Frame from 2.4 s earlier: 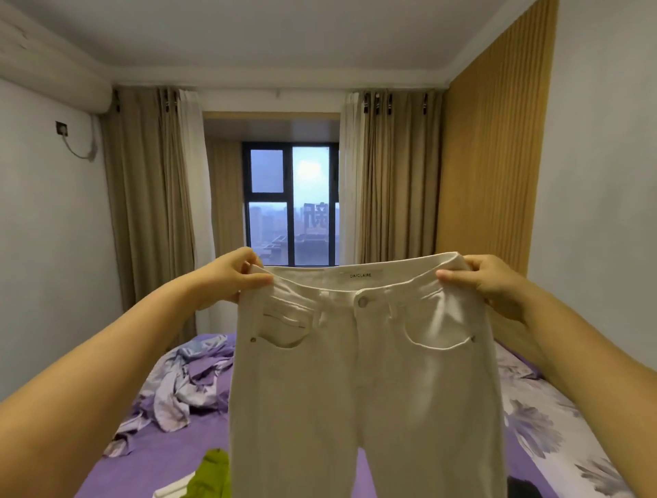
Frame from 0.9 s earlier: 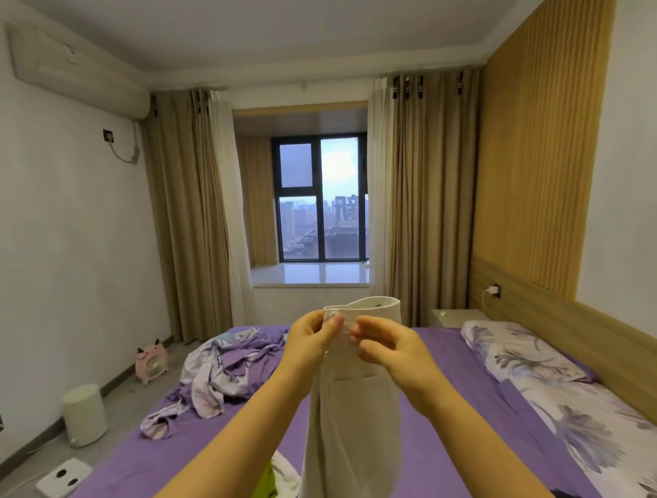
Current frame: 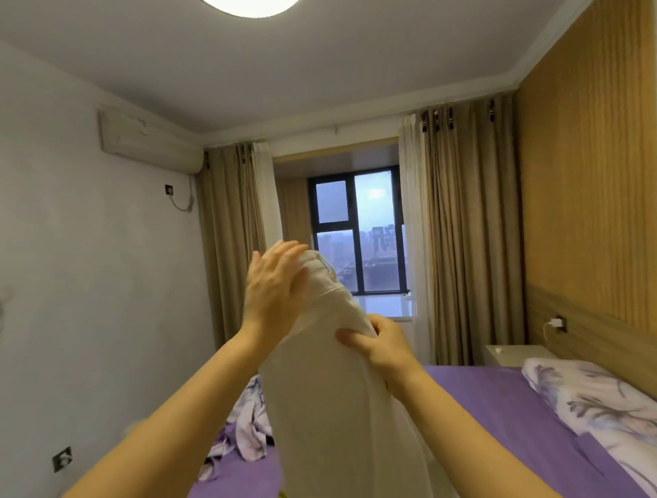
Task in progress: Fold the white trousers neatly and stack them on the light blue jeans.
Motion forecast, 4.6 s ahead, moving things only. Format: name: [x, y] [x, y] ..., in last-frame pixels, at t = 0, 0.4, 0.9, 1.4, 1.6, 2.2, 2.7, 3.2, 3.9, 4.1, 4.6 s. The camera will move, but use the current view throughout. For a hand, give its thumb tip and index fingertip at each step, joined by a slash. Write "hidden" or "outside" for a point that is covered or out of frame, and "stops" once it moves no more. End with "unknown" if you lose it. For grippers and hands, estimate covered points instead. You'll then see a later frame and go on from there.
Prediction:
white trousers: [334, 400] [327, 465] [335, 478] [308, 489] [306, 492] [322, 456] outside outside outside outside outside
left hand: [303, 262]/[304, 247] [363, 350]/[326, 364] [359, 334]/[314, 349] [339, 338]/[298, 347] [311, 331]/[270, 344] [311, 292]/[269, 308] [285, 333]/[246, 359] outside outside outside outside
right hand: [337, 332]/[347, 332] [326, 397]/[335, 377] [396, 451]/[399, 440] [364, 460]/[382, 425] [372, 434]/[374, 414] [393, 375]/[388, 375] [383, 390]/[377, 392] outside outside outside outside

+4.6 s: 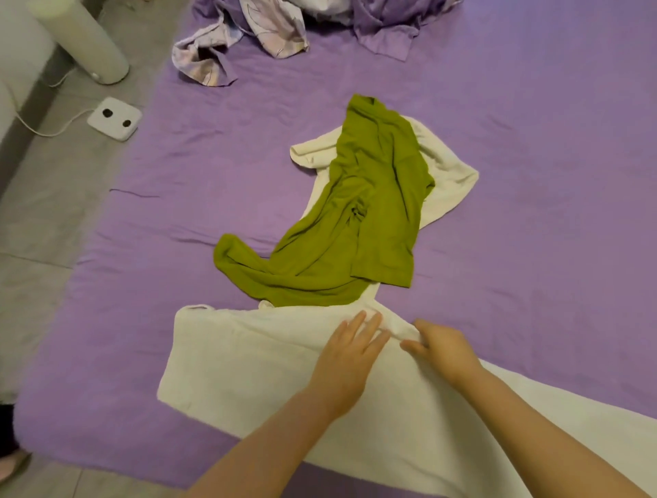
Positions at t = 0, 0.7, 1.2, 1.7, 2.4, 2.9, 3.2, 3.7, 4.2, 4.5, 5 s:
white trousers: [395, 411] [449, 415] [437, 398] [485, 453] [428, 439] [400, 375] [471, 440] [497, 424] [496, 356] [536, 358] [552, 357]
left hand: [368, 360]/[385, 339] [427, 357]/[423, 315] [532, 392]/[525, 384] [570, 399]/[536, 406] [477, 377]/[482, 361] [550, 397]/[527, 376] [532, 376]/[512, 367] [544, 356]/[534, 354] [629, 373]/[617, 370] outside/[648, 366] outside/[639, 365]
right hand: [401, 336]/[410, 331] [533, 397]/[531, 380] [602, 432]/[586, 427] [610, 446]/[615, 398] [453, 427]/[436, 402] [563, 423]/[556, 398] [620, 410]/[642, 413] outside outside outside outside

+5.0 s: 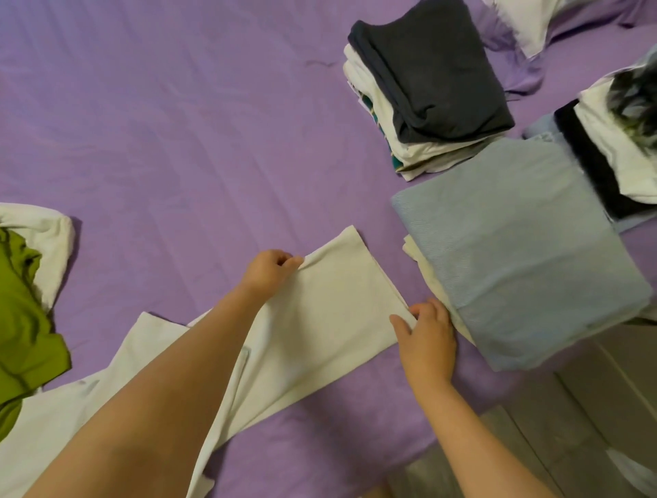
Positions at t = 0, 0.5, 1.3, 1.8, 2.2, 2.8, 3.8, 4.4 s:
white trousers: [154, 354] [154, 348] [183, 378] [137, 417] [172, 408] [118, 437] [161, 415] [163, 419]
left hand: [300, 257]/[294, 272] [309, 237]/[306, 245] [314, 331]/[309, 300] [240, 384]/[216, 342] [119, 419]/[89, 396] outside [154, 474]/[169, 460] [198, 452]/[216, 418]
right hand: [393, 313]/[412, 312] [410, 313]/[412, 320] [403, 357]/[387, 325] [304, 385]/[288, 358] [236, 380]/[247, 342] [130, 494]/[148, 446] [250, 422]/[245, 417] [329, 374]/[335, 362]

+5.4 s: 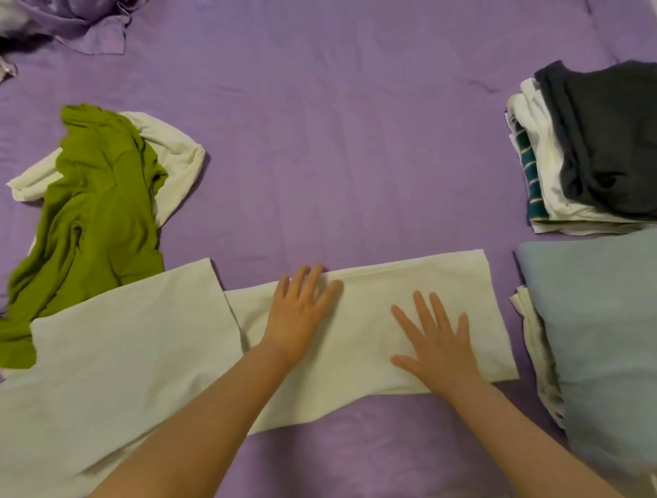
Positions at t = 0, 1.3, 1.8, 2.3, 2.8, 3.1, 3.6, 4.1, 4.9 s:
white trousers: [221, 349] [243, 351] [201, 351] [238, 353] [337, 366] [383, 361] [381, 368] [262, 354] [243, 363]
left hand: [306, 309]/[332, 273] [215, 362]/[222, 327] [162, 338]/[168, 312] [247, 266]/[233, 263] [430, 245]/[426, 252] [454, 248]/[453, 256] [458, 241]/[448, 244] [373, 306]/[375, 285] [129, 407]/[131, 374]
right hand: [391, 351]/[399, 299] [249, 369]/[263, 346] [215, 351]/[209, 363] [288, 350]/[295, 345] [487, 349]/[488, 343] [516, 360]/[515, 355] [494, 370]/[503, 336] [426, 390]/[437, 342] [186, 406]/[182, 356]

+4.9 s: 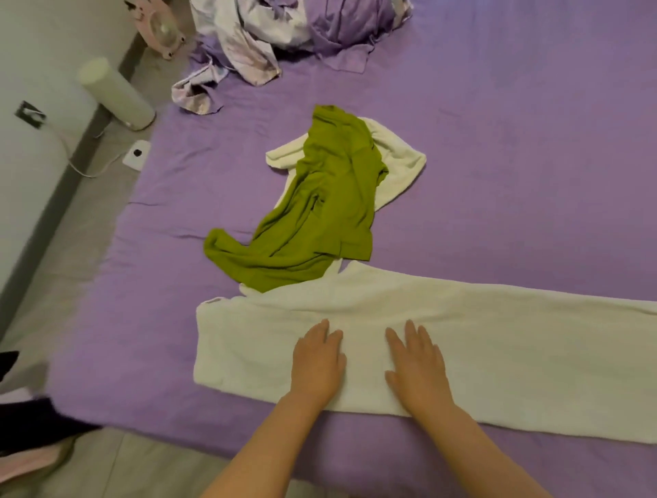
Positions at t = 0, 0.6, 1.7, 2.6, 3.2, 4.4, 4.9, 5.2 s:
white trousers: [447, 344] [374, 323] [466, 362] [538, 361] [531, 362] [654, 362] [640, 357] [635, 372]
left hand: [341, 347]/[338, 322] [249, 342]/[204, 317] [327, 299]/[360, 298] [378, 361]/[349, 334] [409, 367]/[383, 329] [599, 349]/[583, 293] [618, 384]/[606, 320] outside/[647, 297]
right hand: [386, 363]/[388, 321] [299, 350]/[306, 298] [356, 327]/[362, 311] [447, 347]/[464, 314] [434, 343]/[450, 308] outside outside outside

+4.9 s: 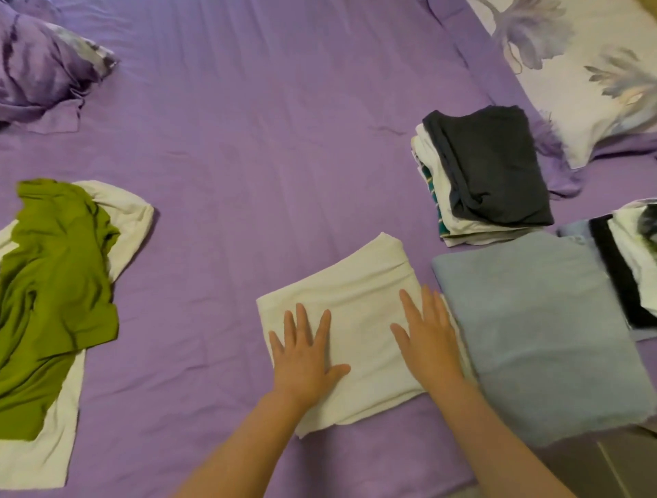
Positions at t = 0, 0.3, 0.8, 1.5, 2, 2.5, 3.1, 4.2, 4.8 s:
white trousers: [354, 329] [358, 341] [372, 345] [369, 326] [360, 329] [353, 335] [349, 335] [315, 374] [584, 348]
left hand: [347, 359]/[322, 308] [370, 301]/[350, 272] [396, 246]/[394, 249] [363, 289]/[351, 262] [290, 313]/[259, 292] [280, 305]/[274, 302] [297, 367]/[301, 368] [250, 395]/[248, 390] [502, 386]/[488, 349]
right hand: [394, 322]/[406, 288] [393, 347]/[398, 313] [424, 358]/[432, 333] [381, 356]/[390, 339] [310, 432]/[297, 425] [306, 434]/[305, 432] [392, 329]/[415, 314] [381, 362]/[388, 362] outside

